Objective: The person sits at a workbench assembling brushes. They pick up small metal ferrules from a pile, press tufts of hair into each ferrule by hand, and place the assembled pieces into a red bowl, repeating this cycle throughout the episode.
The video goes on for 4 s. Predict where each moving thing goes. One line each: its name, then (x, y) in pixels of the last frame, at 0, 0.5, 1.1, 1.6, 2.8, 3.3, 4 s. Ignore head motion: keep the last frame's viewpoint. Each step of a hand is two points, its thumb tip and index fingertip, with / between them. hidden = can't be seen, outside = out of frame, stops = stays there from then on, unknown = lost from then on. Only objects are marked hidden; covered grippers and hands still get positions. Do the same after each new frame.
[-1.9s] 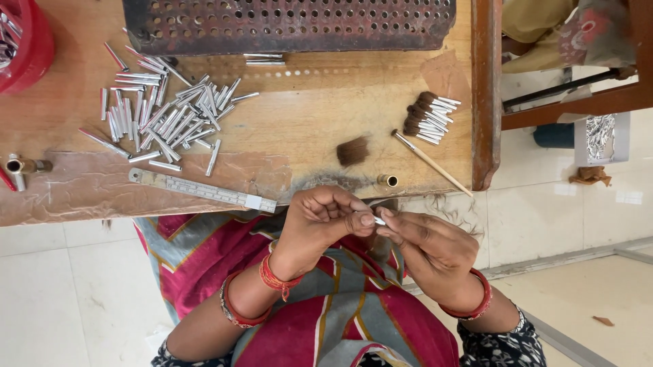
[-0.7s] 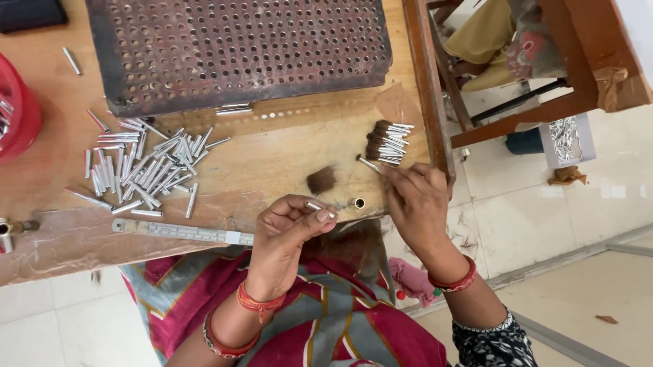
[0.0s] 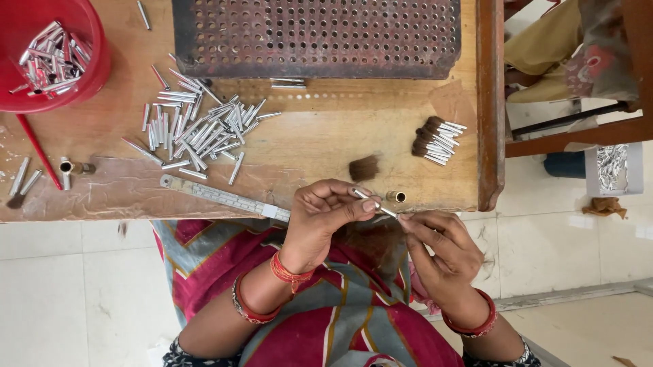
silver ferrule with hair tuft: (365, 198) (363, 194) (383, 216) (382, 218) (301, 222) (326, 221) (393, 220)
wooden-handled brush: (410, 223) (435, 184) stops
left hand: (363, 204)/(361, 193) (363, 204)/(364, 193) (380, 229)/(378, 216) (379, 234)/(378, 219) (263, 230)/(259, 210) (278, 233)/(268, 217) (368, 175)/(370, 166)
right hand: (407, 228)/(405, 216) (433, 189)/(433, 178) (390, 219)/(392, 213) (392, 220)/(393, 214) (314, 231)/(307, 222) (344, 226)/(338, 215) (405, 205)/(409, 188)

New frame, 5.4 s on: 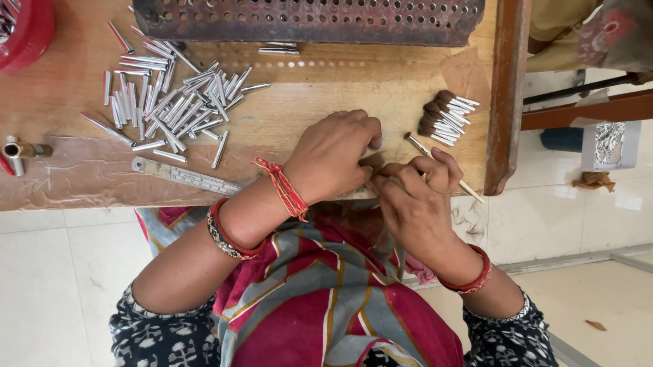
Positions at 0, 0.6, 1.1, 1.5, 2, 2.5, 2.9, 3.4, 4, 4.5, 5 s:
flat bundle of brown hair: (372, 161) (360, 145) stops
small tuft of brown hair: hidden hidden (357, 206) (375, 215) (386, 217) (423, 173) (412, 171) hidden hidden hidden hidden
left hand: (363, 171)/(369, 147) (367, 152)/(358, 137) (351, 210)/(345, 195) (361, 215)/(363, 208) (377, 220)/(382, 221) (398, 178)/(407, 158) (393, 181)/(408, 162) (393, 188)/(406, 156) (403, 191)/(396, 165) (401, 189)/(394, 168) (389, 185)/(393, 167)
right hand: (379, 187)/(375, 181) (374, 196)/(372, 183) (372, 209)/(371, 201) (377, 223)/(380, 207) (397, 226)/(397, 213) (430, 176)/(429, 169) (417, 182)/(419, 165) (410, 197)/(426, 169) (406, 190)/(411, 171) (405, 189)/(408, 169) (400, 190)/(403, 163)

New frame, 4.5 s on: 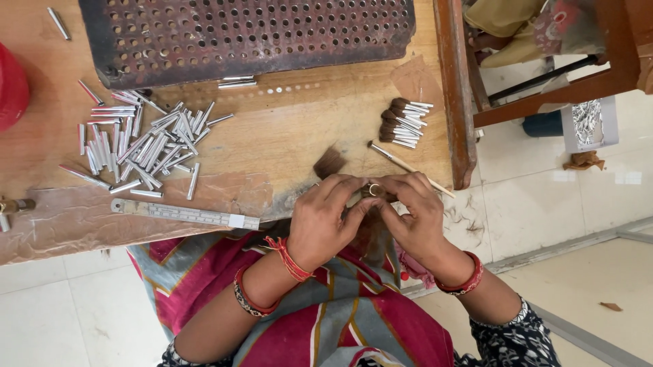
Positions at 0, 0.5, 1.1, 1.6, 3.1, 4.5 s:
small tuft of brown hair: hidden hidden (379, 191) (368, 221) (356, 221) (359, 232)
left hand: (371, 201)/(361, 182) (361, 198)/(361, 180) (369, 212)/(359, 196) (360, 223)/(368, 229) (180, 171)/(179, 170) (338, 223)/(340, 220)
right hand: (379, 199)/(378, 180) (371, 201)/(370, 176) (386, 193)/(384, 186) (381, 224)/(377, 218) (371, 228)/(367, 218) (370, 233)/(366, 223)

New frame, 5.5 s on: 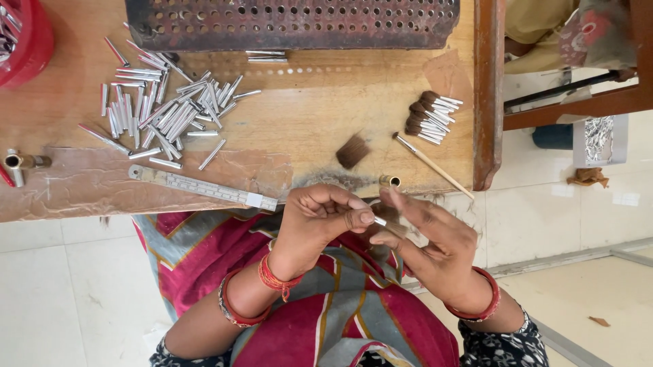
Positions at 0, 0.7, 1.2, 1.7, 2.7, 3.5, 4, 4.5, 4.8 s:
wooden-handled brush: (435, 166) (435, 166) (435, 166) (435, 166) (412, 214) (429, 159) stops
silver ferrule with hair tuft: (377, 219) (380, 219) (381, 215) (365, 199) (364, 185) (379, 194) (383, 204) (390, 214) (388, 214)
left hand: (361, 213)/(359, 206) (366, 217)/(365, 208) (365, 214)/(359, 208) (362, 207)/(364, 193) (362, 190)/(359, 182) (374, 204)/(372, 191) (376, 217)/(379, 203) (378, 222)/(385, 210) (375, 223)/(383, 212)
right hand: (387, 232)/(388, 195) (393, 230)/(392, 212) (383, 234)/(393, 206) (398, 203)/(407, 187) (403, 213)/(399, 201) (382, 203)/(386, 187) (390, 208)/(392, 203) (401, 216)/(401, 212) (397, 218)/(399, 213)

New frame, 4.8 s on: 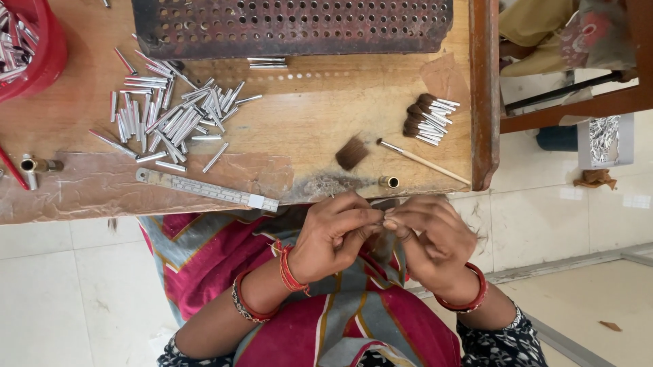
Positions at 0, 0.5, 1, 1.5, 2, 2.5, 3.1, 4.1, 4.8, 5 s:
silver ferrule with hair tuft: (385, 217) (378, 215) (368, 216) (366, 223) (369, 234) (371, 239) (326, 232) (295, 219) stops
left hand: (372, 226)/(379, 215) (366, 231)/(364, 215) (370, 236)/(357, 212) (366, 233)/(365, 220) (369, 242)/(367, 230) (367, 247)/(367, 237) (330, 240)/(325, 233) (263, 209)/(260, 192) (267, 210)/(265, 195) (279, 222)/(273, 203)
right hand: (393, 220)/(395, 215) (377, 223)/(385, 217) (377, 233)/(381, 212) (383, 222)/(380, 208) (378, 231)/(380, 226) (380, 237)/(381, 234) (335, 250)/(338, 228) (309, 227)/(299, 217) (306, 230)/(300, 222) (307, 229)/(303, 220)

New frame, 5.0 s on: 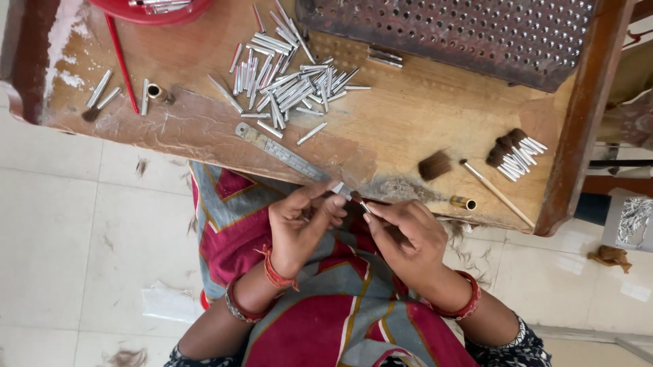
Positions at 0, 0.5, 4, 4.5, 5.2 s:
silver ferrule with hair tuft: (365, 207) (384, 213) hidden hidden hidden
left hand: (339, 205)/(336, 185) (376, 225)/(379, 214) unknown
right hand: (369, 219)/(372, 209) (400, 220)/(402, 204) unknown

